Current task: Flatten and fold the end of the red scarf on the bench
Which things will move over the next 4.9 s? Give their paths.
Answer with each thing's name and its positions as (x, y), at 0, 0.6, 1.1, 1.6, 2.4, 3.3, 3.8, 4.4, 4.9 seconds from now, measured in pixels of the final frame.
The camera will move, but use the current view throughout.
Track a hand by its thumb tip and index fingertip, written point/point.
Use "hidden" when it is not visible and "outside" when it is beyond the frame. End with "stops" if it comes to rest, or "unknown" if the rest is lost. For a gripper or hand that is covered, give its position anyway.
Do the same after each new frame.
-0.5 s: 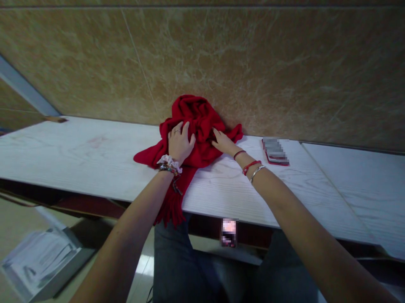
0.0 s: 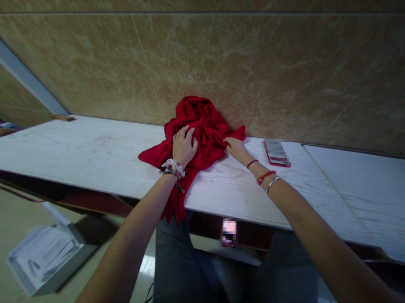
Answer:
red fringed scarf: (225, 137) (240, 147) (231, 156) (246, 144) (234, 154) (256, 151) (249, 153) (254, 156) (259, 158)
bulky red fringed scarf: (187, 141) (188, 141) (190, 140) (187, 138) (180, 139) stops
left hand: (194, 139)/(194, 128) (195, 139)/(196, 128) (200, 143)/(200, 131) (195, 143)/(199, 135) (202, 149)/(207, 139) (200, 151)/(206, 135) (200, 150)/(205, 135) (204, 149)/(200, 132) (200, 145)/(196, 130)
right hand: (228, 145)/(221, 142) (275, 155)/(268, 154) (227, 156)/(230, 146) (269, 133)/(265, 137) (218, 150)/(224, 142) (294, 141)/(293, 143) (253, 148)/(254, 138) (251, 146)/(248, 146) unknown

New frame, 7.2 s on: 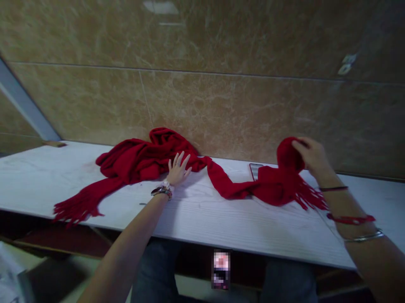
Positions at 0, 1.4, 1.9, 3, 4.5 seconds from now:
red fringed scarf: (266, 183) (240, 195) (241, 204) (242, 200) (258, 171)
left hand: (191, 167)/(190, 155) (219, 178)/(221, 173) (214, 176)/(213, 168) (215, 179)/(215, 173) (205, 173)/(201, 157)
right hand: (291, 143)/(288, 141) (236, 189)/(232, 183) (236, 190)/(233, 184) (236, 189)/(234, 187) (282, 156)/(275, 155)

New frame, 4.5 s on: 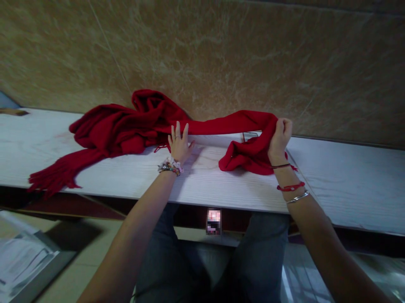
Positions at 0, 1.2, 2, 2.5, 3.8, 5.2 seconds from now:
red fringed scarf: (250, 141) (243, 151) (250, 144) (240, 158) (233, 159) (238, 161)
left hand: (194, 143)/(188, 125) (191, 145)/(197, 135) (204, 145)/(202, 135) (185, 140)/(190, 133) (198, 149)/(199, 139) (210, 149)/(214, 141)
right hand: (276, 122)/(269, 121) (249, 154)/(250, 150) (260, 134)/(259, 126) (249, 153)/(233, 150) (253, 144)/(250, 144) (255, 143)/(255, 143)

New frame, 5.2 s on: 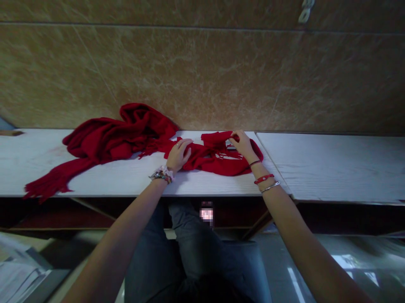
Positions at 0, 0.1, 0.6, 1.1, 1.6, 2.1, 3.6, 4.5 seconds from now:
left hand: (190, 149)/(194, 141) (199, 148)/(199, 138) (201, 148)/(207, 145) (204, 146)/(205, 143) (205, 148)/(201, 142) (210, 148)/(209, 151) (203, 145)/(203, 146) (167, 145)/(161, 151)
right hand: (230, 140)/(230, 139) (223, 147)/(225, 147) (221, 159)/(217, 152) (218, 157)/(217, 155) (215, 149)/(215, 151) (215, 150)/(216, 151) (231, 133)/(232, 135) (246, 128)/(244, 133)

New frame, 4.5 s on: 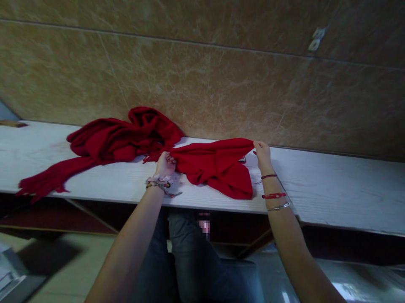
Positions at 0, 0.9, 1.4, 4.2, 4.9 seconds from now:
left hand: (173, 151)/(167, 157) (181, 142)/(178, 148) unknown
right hand: (253, 141)/(250, 146) (234, 143)/(234, 150) (230, 148)/(228, 149) (233, 143)/(232, 147) (226, 150)/(229, 146)

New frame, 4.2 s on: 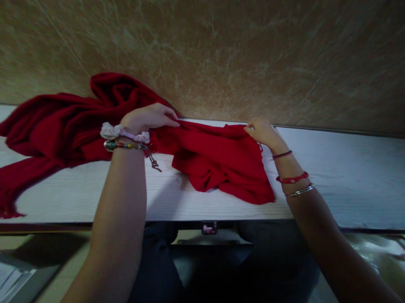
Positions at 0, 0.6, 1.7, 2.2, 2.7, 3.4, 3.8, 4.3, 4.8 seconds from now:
right hand: (247, 127)/(245, 132) (238, 137)/(241, 130) (239, 143)/(238, 143) (253, 140)/(256, 143) (234, 140)/(232, 136) (259, 114)/(255, 116) (241, 138)/(240, 144) (233, 142)/(234, 146) (228, 141)/(227, 142)

